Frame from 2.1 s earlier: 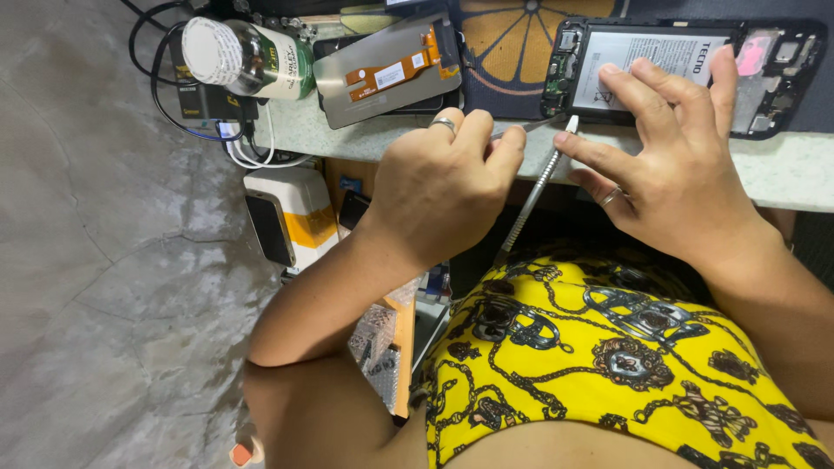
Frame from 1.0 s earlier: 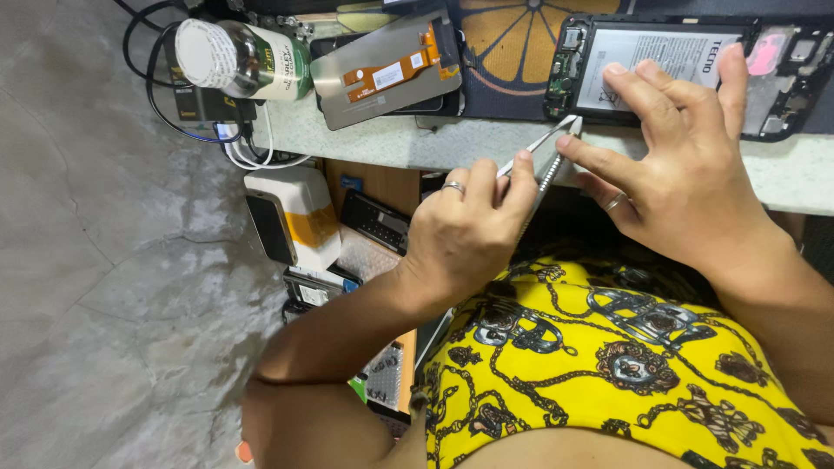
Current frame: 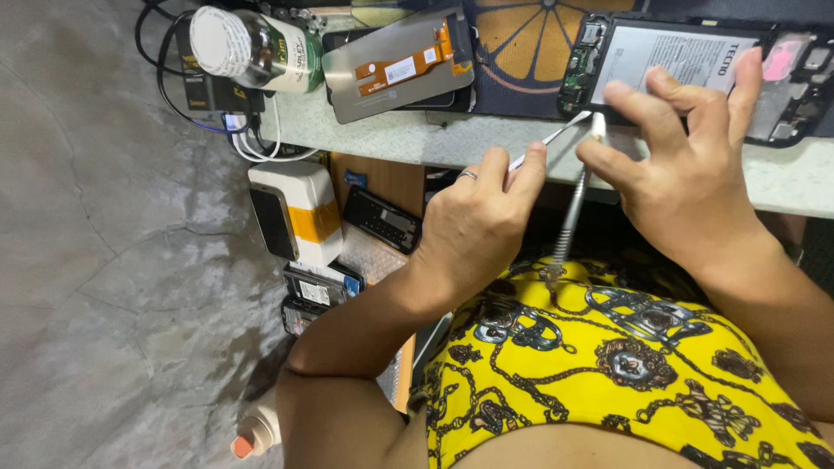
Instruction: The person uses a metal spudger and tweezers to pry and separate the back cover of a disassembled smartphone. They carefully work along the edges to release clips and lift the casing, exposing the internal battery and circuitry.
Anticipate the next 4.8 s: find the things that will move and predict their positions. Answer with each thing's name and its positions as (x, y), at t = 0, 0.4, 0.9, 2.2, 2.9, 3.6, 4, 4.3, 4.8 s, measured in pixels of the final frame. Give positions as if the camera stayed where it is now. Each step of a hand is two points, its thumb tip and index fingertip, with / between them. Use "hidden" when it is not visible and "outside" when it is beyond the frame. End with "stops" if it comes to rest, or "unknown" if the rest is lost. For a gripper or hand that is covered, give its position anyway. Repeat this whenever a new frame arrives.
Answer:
opened black TECNO smartphone with exposed battery: (700, 77) (703, 77) (703, 77) (675, 83) (668, 77) (658, 77) (657, 76) (659, 72) (687, 71)
flat metal spudger: (528, 156) (522, 158) (530, 158) hidden (527, 124) (522, 143) (490, 122) (500, 116) (521, 166)
craft knife with ribbed silver handle: (573, 206) (592, 61) (613, 16) hidden hidden hidden hidden hidden outside
left hand: (515, 182)/(534, 144) (517, 178)/(532, 146) (521, 179)/(536, 146) (565, 142)/(556, 139) (542, 133)/(535, 146) (510, 165)/(532, 134) (486, 145)/(500, 110) (519, 115)/(513, 114) (548, 13)/outside
right hand: (605, 159)/(595, 154) (664, 122)/(656, 109) (717, 50)/(732, 25) (646, 138)/(659, 74) (626, 144)/(651, 81) (623, 140)/(647, 78) (621, 136)/(648, 75) (627, 138)/(603, 99) (618, 126)/(590, 111)

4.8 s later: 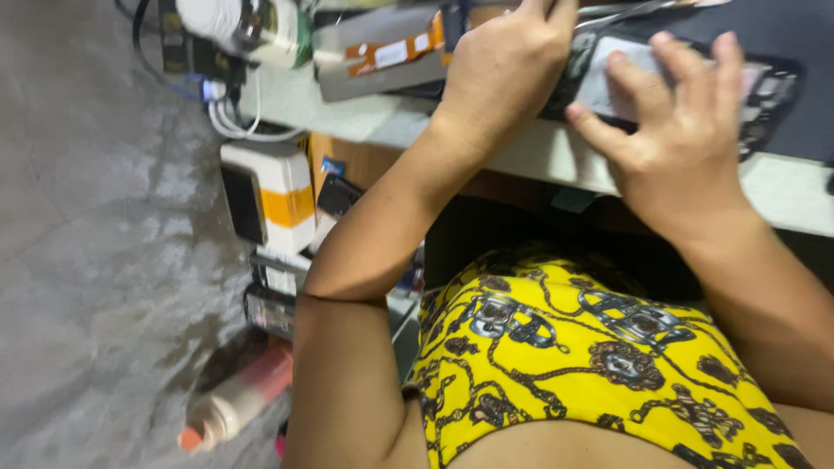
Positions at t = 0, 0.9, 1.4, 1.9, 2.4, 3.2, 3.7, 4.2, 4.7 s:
opened black TECNO smartphone with exposed battery: (671, 91) (674, 88) (724, 95) (750, 78) (751, 83) (755, 83) (770, 82) (772, 79) (762, 82)
flat metal spudger: (519, 169) (562, 274) (625, 159) (625, 159) (625, 159) (625, 159) (625, 159) (574, 120) (617, 118)
craft knife with ribbed silver handle: (623, 14) (611, 191) (796, 155) (799, 125) (759, 159) (755, 167) (773, 170) (764, 175) (754, 171)
left hand: (546, 26)/(557, 5) (570, 250)/(582, 224) (560, 121)/(606, 100) (594, 138)/(621, 116) (594, 135)/(608, 122) (602, 141)/(615, 122) (601, 134)/(616, 122) (600, 122)/(603, 103) (604, 126)/(610, 102)
right hand: (605, 139)/(581, 123) (630, 170)/(635, 157) (756, 148)/(765, 125) (767, 135)/(770, 125) (698, 151)/(716, 146) (691, 155)/(705, 148) (692, 148)/(708, 152) (687, 153)/(703, 147) (679, 151)/(698, 147)

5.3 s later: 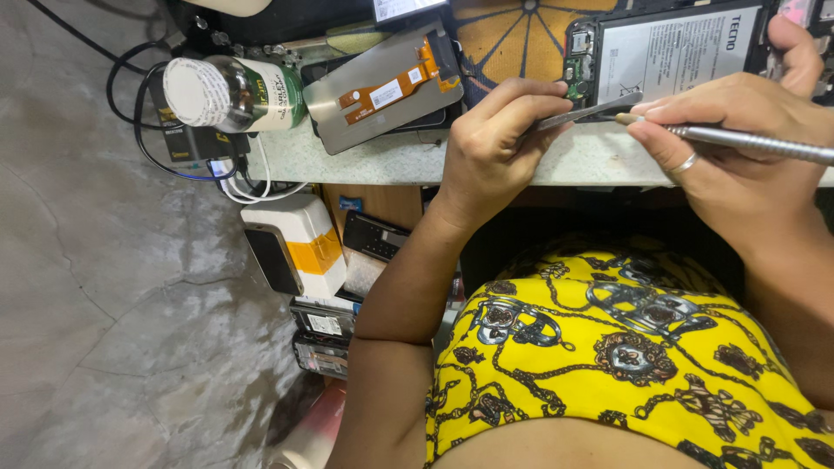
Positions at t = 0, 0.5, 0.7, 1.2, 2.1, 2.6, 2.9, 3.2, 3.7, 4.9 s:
flat metal spudger: (567, 117) (568, 117) (565, 117) (568, 119) (573, 119) (578, 125) (582, 131) (583, 129) (444, 138) (587, 96)
craft knife with ribbed silver handle: (723, 137) (730, 137) (732, 143) (689, 184) (644, 204) (673, 197) (666, 199) (636, 217) (636, 207) (671, 209)
left hand: (564, 124)/(562, 104) (566, 124)/(564, 104) (565, 123)/(564, 105) (567, 124)/(576, 97) (569, 124)/(574, 95) (565, 122)/(582, 90) (568, 124)/(585, 94) (567, 127)/(584, 95) (488, 129)/(530, 127) (597, 106)/(609, 48)
right hand: (641, 131)/(657, 130) (645, 131)/(658, 131) (640, 134)/(656, 130) (617, 147)/(638, 139) (615, 174)/(623, 154) (624, 155)/(643, 152) (621, 153)/(640, 151) (615, 175)/(633, 169) (615, 173)/(630, 167) (639, 158)/(664, 153)

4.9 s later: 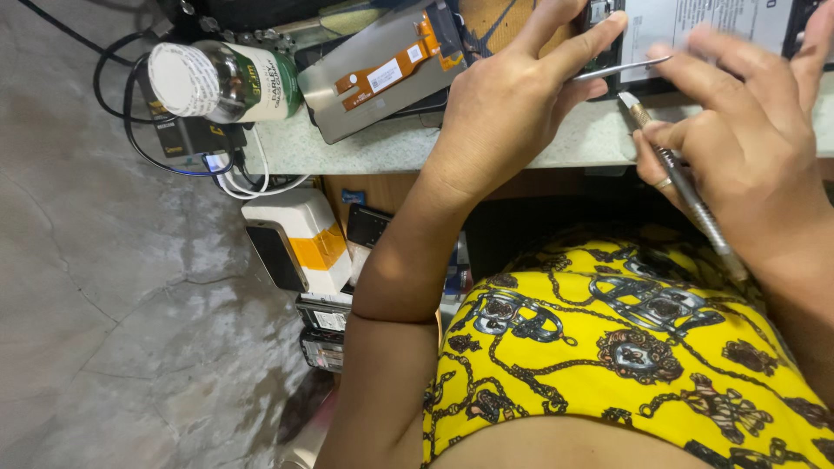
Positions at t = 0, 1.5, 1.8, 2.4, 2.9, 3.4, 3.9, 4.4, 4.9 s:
flat metal spudger: (593, 74) (523, 150) (529, 150) (537, 150) (558, 169) (573, 177) (547, 168) stops
craft knife with ribbed silver handle: (684, 189) (696, 190) (698, 190) (680, 193) (676, 188) (686, 189) (673, 188) (648, 184) (637, 192)
left hand: (605, 85)/(616, 23) (557, 143)/(558, 123) (571, 155)/(563, 126) (585, 161)/(567, 126) (606, 176)/(586, 139) (612, 175)/(599, 142) (589, 166)/(576, 138) stops
right hand: (649, 138)/(676, 132) (652, 152)/(680, 131) (651, 151)/(680, 132) (647, 171)/(665, 146) (648, 156)/(667, 136) (648, 159)/(667, 138) (645, 161)/(667, 143) (643, 175)/(649, 144) (632, 184)/(636, 138)

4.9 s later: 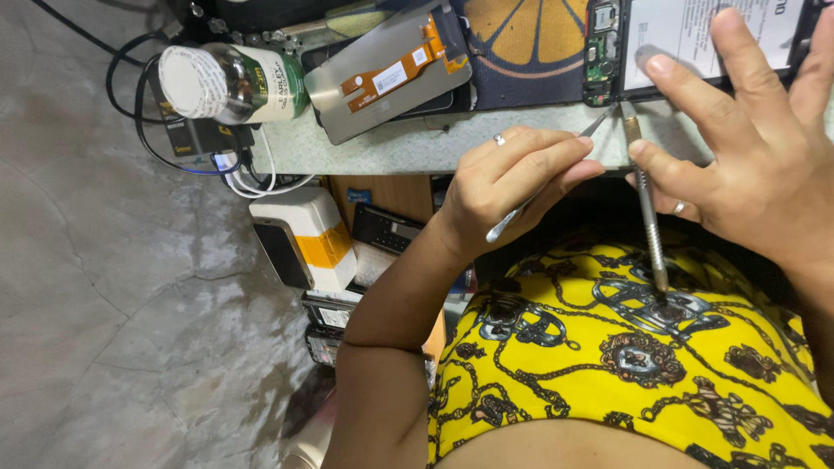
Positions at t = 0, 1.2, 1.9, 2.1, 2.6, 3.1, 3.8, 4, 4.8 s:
opened black TECNO smartphone with exposed battery: (730, 35) (685, 36) (667, 56) (661, 59) (657, 67) (655, 58) (655, 58) (655, 58) (811, 74)
flat metal spudger: (549, 176) (478, 110) (524, 112) (520, 110) (500, 74) (507, 89) stops
craft knife with ribbed silver handle: (645, 198) (734, 26) (701, 74) (693, 81) (684, 93) (704, 74) (476, 155) (432, 158) (446, 127)
left hand: (594, 168)/(584, 144) (523, 102)/(523, 77) (555, 117)/(540, 98) (550, 109)/(540, 98) (495, 114)/(507, 78) (504, 121)/(505, 85) (468, 165)/(478, 149) (436, 152)/(451, 152) (455, 136)/(486, 146)
right hand: (639, 190)/(644, 143) (692, 90)/(714, 55) (687, 123)/(733, 36) (672, 116)/(722, 39) (664, 121)/(720, 38) (726, 106)/(728, 86) (693, 137)/(690, 124) (666, 127)/(693, 63) (698, 145)/(757, 48)

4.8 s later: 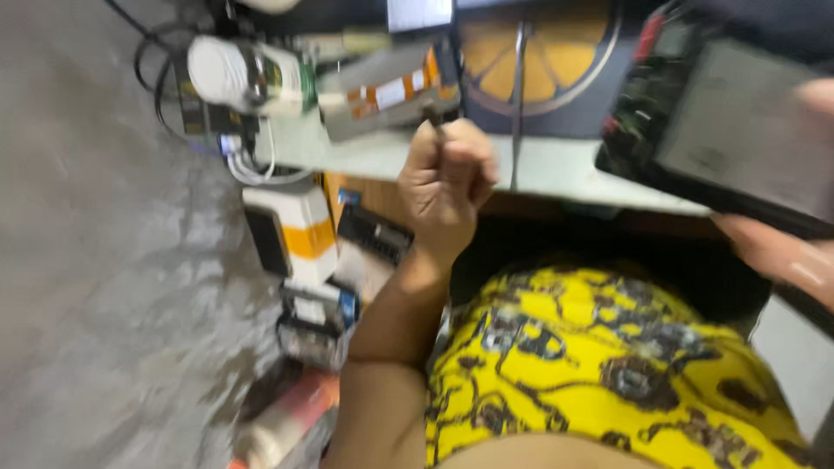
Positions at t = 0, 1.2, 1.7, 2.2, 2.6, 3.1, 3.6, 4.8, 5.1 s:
opened black TECNO smartphone with exposed battery: (769, 130) (662, 106) (658, 101) (657, 100) (657, 103) (658, 104) (661, 112) (656, 101) (658, 104)
craft knife with ribbed silver handle: (440, 137) (463, 163) (485, 156) (489, 150) (495, 149) (502, 152) (511, 153) (528, 209) (527, 205)
left hand: (449, 145)/(476, 161) (477, 154)/(516, 144) (545, 148)/(536, 131) (547, 149)/(539, 132) (552, 150)/(544, 133) (559, 154)/(550, 137) (571, 151)/(561, 137) (549, 179)/(562, 160) (549, 177)/(564, 162)
right hand: (669, 185)/(724, 102) (647, 164)/(679, 92) (647, 158)/(678, 92) (648, 160)/(678, 94) (650, 166)/(677, 98) (648, 165)/(681, 97) (647, 163)/(683, 98) (636, 161)/(671, 78) (609, 151)/(636, 71)

